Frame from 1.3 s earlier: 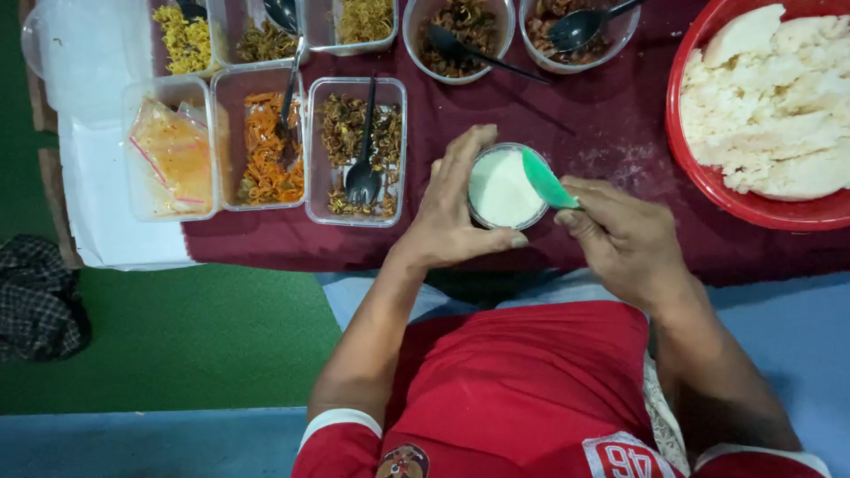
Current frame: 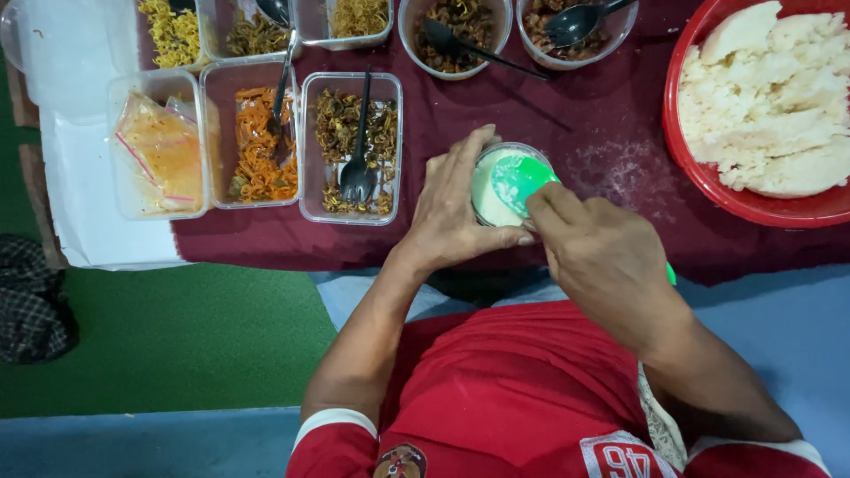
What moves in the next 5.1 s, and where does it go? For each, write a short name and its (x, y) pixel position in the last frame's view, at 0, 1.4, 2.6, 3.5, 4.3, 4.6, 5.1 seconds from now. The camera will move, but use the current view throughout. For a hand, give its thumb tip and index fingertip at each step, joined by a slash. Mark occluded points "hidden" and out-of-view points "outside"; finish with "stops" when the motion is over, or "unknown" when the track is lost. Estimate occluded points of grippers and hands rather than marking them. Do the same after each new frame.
green plastic rice paddle: (530, 185) (510, 174) (518, 165) (513, 167) (516, 165) (515, 166) (510, 169)
right hand: (556, 223)/(539, 205) (554, 177)/(532, 187) (551, 192)/(539, 189) (551, 205)/(541, 196) (545, 210)/(535, 196) (563, 196)/(542, 192) (562, 186)/(540, 187)

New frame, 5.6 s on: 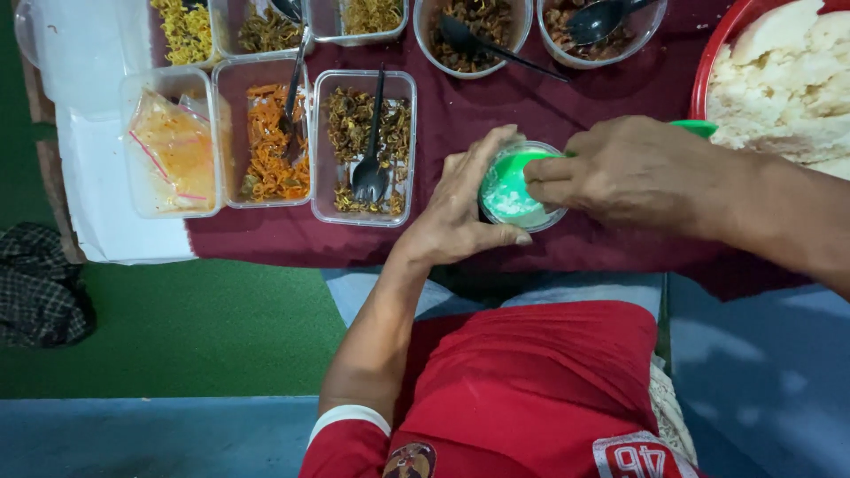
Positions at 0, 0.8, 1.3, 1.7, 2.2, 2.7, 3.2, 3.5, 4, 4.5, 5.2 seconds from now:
green plastic rice paddle: (519, 183) (569, 169) (581, 180) (545, 178) (528, 172) (526, 178) (523, 183) (560, 170) (554, 193) (548, 186) (544, 176)
left hand: (532, 244)/(510, 130) (538, 246)/(504, 130) (526, 233)/(505, 137) (550, 231)/(489, 136) (549, 245)/(502, 140) (543, 246)/(511, 147) (541, 245)/(503, 140) (550, 246)/(499, 131) (550, 238)/(510, 142) (548, 230)/(509, 146) (550, 226)/(511, 148)
right hand: (562, 195)/(547, 198) (583, 199)/(580, 169) (583, 207)/(583, 194) (572, 209)/(555, 197) (577, 219)/(546, 203) (584, 200)/(563, 205) (573, 200)/(551, 202) (581, 210)/(570, 187) (560, 232)/(554, 213) (559, 234)/(555, 207) (556, 231)/(549, 206)

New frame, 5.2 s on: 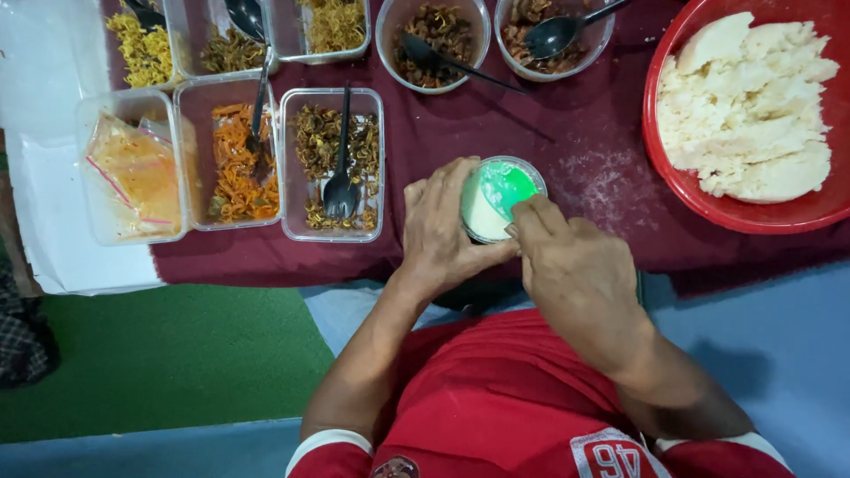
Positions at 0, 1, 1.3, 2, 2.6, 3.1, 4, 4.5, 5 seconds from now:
green plastic rice paddle: (513, 190) (504, 196) (499, 196) (494, 202) (497, 220) (545, 203) (580, 203) (527, 217) (525, 196)
left hand: (522, 237)/(479, 164) (523, 255)/(477, 157) (521, 249)/(463, 149) (520, 256)/(465, 144) (500, 255)/(474, 150) (515, 255)/(486, 162) (522, 247)/(498, 139) (537, 260)/(477, 156) (532, 248)/(478, 163)
right hand: (528, 243)/(520, 219) (542, 237)/(515, 215) (554, 230)/(522, 222) (539, 224)/(516, 214) (539, 241)/(510, 233) (559, 225)/(552, 248) (589, 231)/(584, 259) (546, 259)/(535, 240) (541, 236)/(539, 229)

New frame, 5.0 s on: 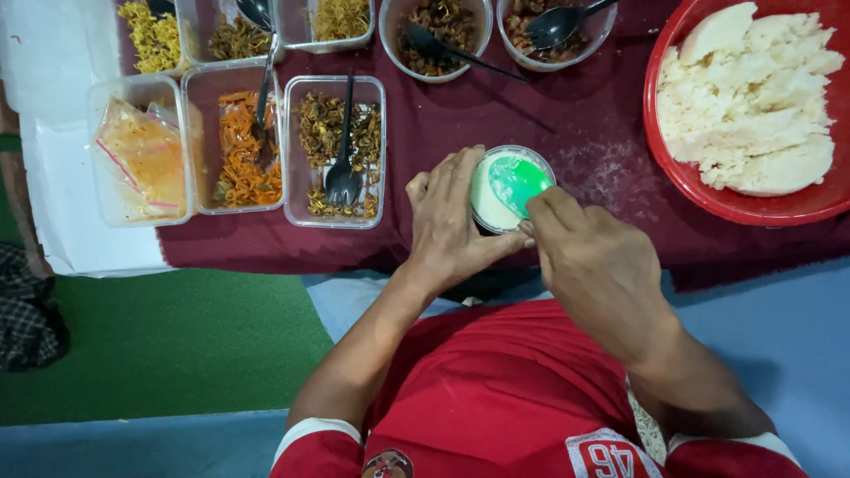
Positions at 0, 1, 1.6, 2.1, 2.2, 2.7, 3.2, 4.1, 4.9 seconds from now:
green plastic rice paddle: (525, 186) (516, 177) (516, 182) (512, 185) (512, 186) (514, 184) (509, 188) (551, 185) (520, 189)
left hand: (532, 239)/(479, 153) (530, 238)/(485, 151) (527, 243)/(486, 154) (524, 248)/(486, 155) (521, 248)/(485, 155) (518, 251)/(492, 155) (522, 252)/(480, 140) (522, 239)/(482, 147) (523, 237)/(476, 147)
right hand: (540, 226)/(538, 218) (555, 218)/(541, 213) (574, 209)/(547, 204) (582, 190)/(555, 202) (572, 192)/(555, 199) (561, 204)/(539, 194) (544, 217)/(519, 198) (561, 217)/(563, 190) (532, 222)/(529, 218)

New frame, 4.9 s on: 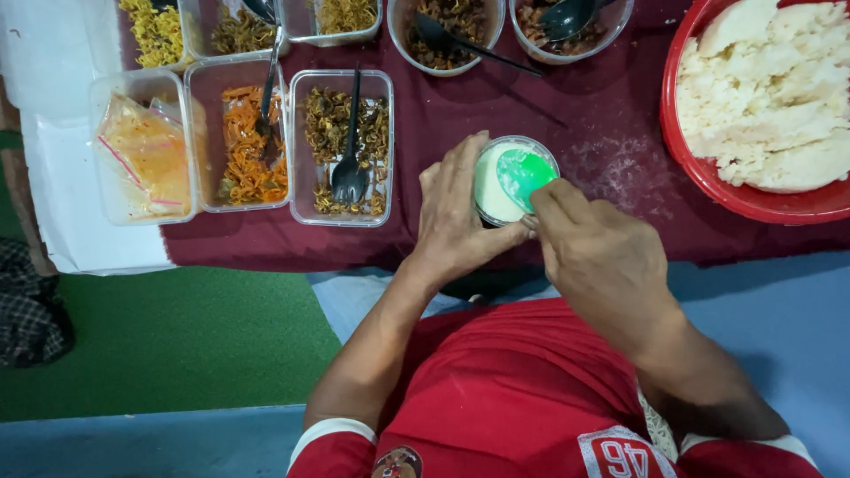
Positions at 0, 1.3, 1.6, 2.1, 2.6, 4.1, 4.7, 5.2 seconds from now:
green plastic rice paddle: (530, 181) (519, 169) (517, 171) (514, 173) (513, 168) (526, 170) (520, 171) (514, 171)
right hand: (542, 214)/(539, 210) (557, 206)/(544, 201) (565, 198)/(546, 195) (575, 193)/(553, 196) (558, 193)/(534, 184) (573, 218)/(545, 203) (576, 193)/(542, 187) (569, 197)/(524, 180)

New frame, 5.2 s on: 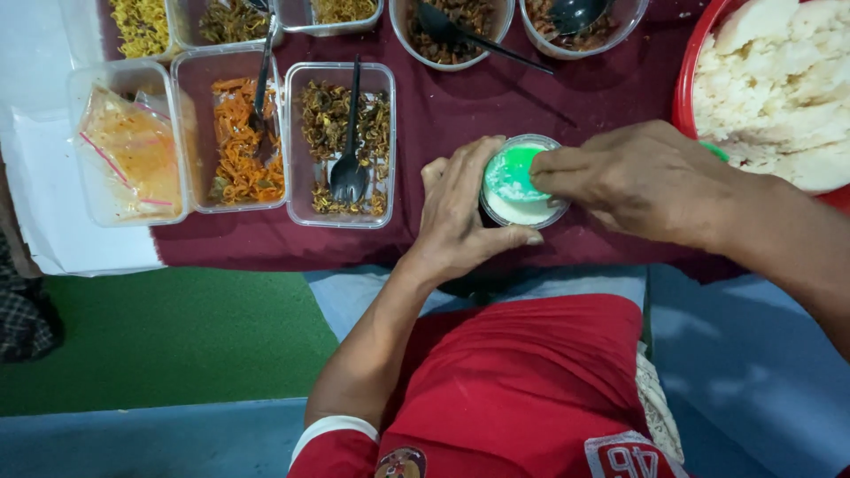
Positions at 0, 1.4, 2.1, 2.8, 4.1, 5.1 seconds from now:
green plastic rice paddle: (523, 173) (549, 120) (559, 160) (537, 177) (528, 173) (521, 172)
left hand: (539, 242)/(503, 141) (533, 223)/(496, 135) (549, 249)/(500, 140) (544, 237)/(501, 144) (542, 242)/(501, 142) (542, 245)/(493, 135)
right hand: (580, 200)/(534, 182) (554, 151)/(549, 135) (570, 201)/(566, 175) (558, 229)/(549, 211) (587, 194)/(556, 193) (561, 206)/(526, 182)

